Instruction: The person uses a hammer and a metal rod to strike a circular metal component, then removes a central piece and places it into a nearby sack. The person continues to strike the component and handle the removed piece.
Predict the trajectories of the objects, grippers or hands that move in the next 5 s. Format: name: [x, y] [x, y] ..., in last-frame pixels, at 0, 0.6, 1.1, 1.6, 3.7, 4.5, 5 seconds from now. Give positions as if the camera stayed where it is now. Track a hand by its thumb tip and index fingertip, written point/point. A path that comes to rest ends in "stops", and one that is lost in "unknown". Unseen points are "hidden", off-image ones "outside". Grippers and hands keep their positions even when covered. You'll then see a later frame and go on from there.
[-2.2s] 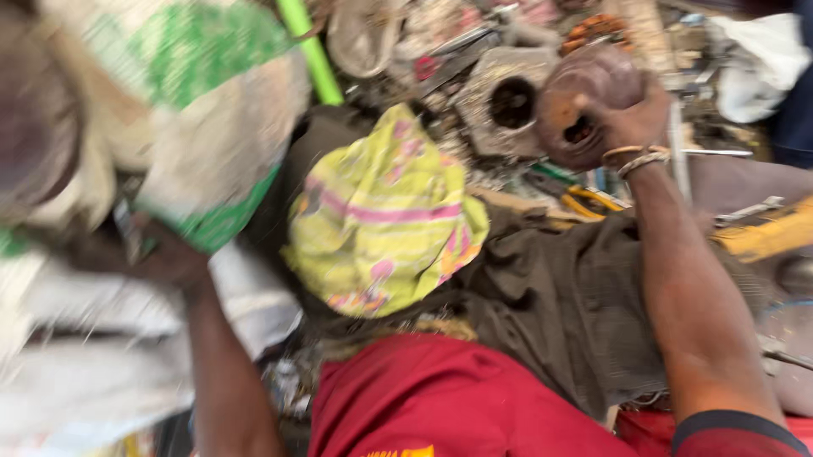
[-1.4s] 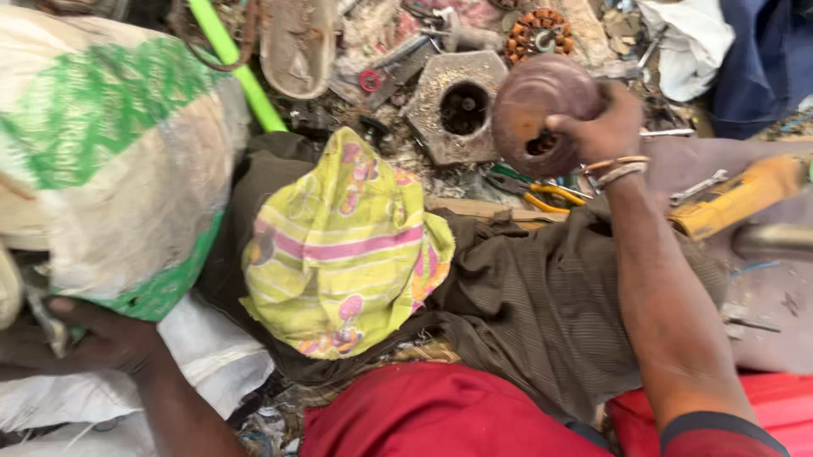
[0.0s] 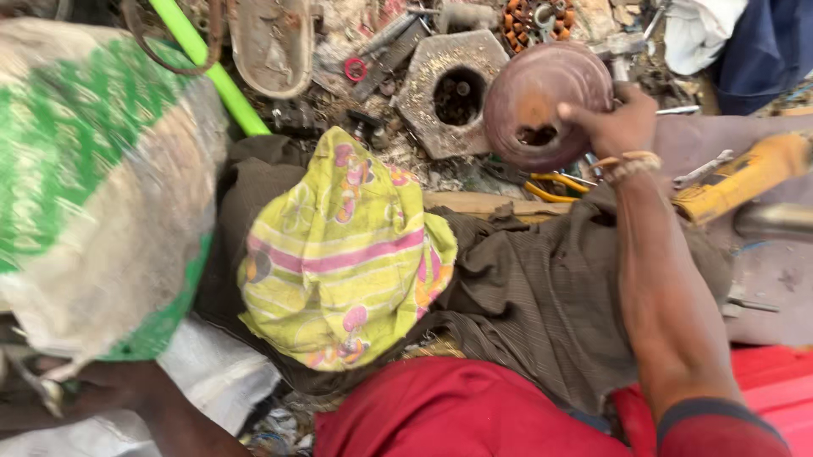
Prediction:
maroon round metal cover: [546, 105] [522, 99] [14, 244] outside hidden outside outside
green and white woven sack: [108, 190] [36, 237] [136, 273] [123, 261] [39, 105] outside [118, 128]
left hand: [62, 353]/[11, 385] [90, 354]/outside [163, 427]/[151, 422] [170, 452]/[155, 447] unknown
right hand: [572, 114]/[592, 91] [526, 97]/[542, 73] [145, 258]/[133, 206] outside outside [150, 77]/[136, 16] [539, 107]/[541, 79]

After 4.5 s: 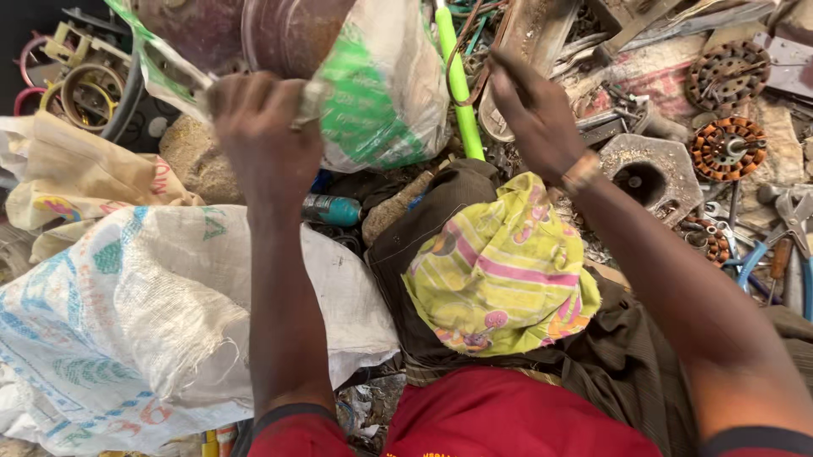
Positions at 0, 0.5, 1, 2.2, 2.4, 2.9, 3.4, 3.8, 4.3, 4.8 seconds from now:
green and white woven sack: [337, 86] [419, 109] stops
left hand: [320, 90]/[294, 95] [368, 212]/[342, 191] [615, 355]/[633, 329] [800, 411]/outside outside outside outside [805, 389]/outside [541, 182]/[547, 166] [588, 180]/[583, 176]
right hand: [500, 83]/[497, 51] [711, 216]/[713, 198] [707, 268]/[724, 260] [651, 243]/[688, 246] [668, 244]/[703, 247] [701, 268]/[709, 251] [705, 261]/[719, 246] [703, 266]/[718, 257] [711, 264]/[728, 249] [712, 265]/[723, 242]

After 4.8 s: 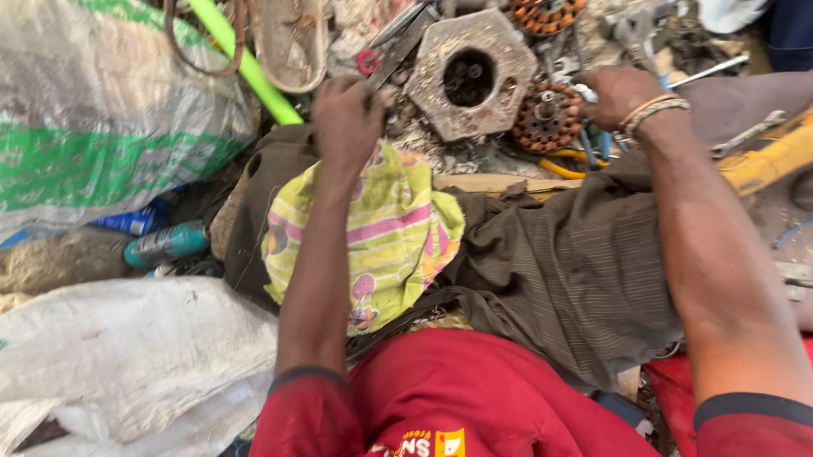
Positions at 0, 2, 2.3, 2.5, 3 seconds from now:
left hand: [380, 97]/[375, 95] outside/[314, 395] [476, 356]/[493, 270] [628, 320]/[634, 235] [777, 211]/[739, 148]

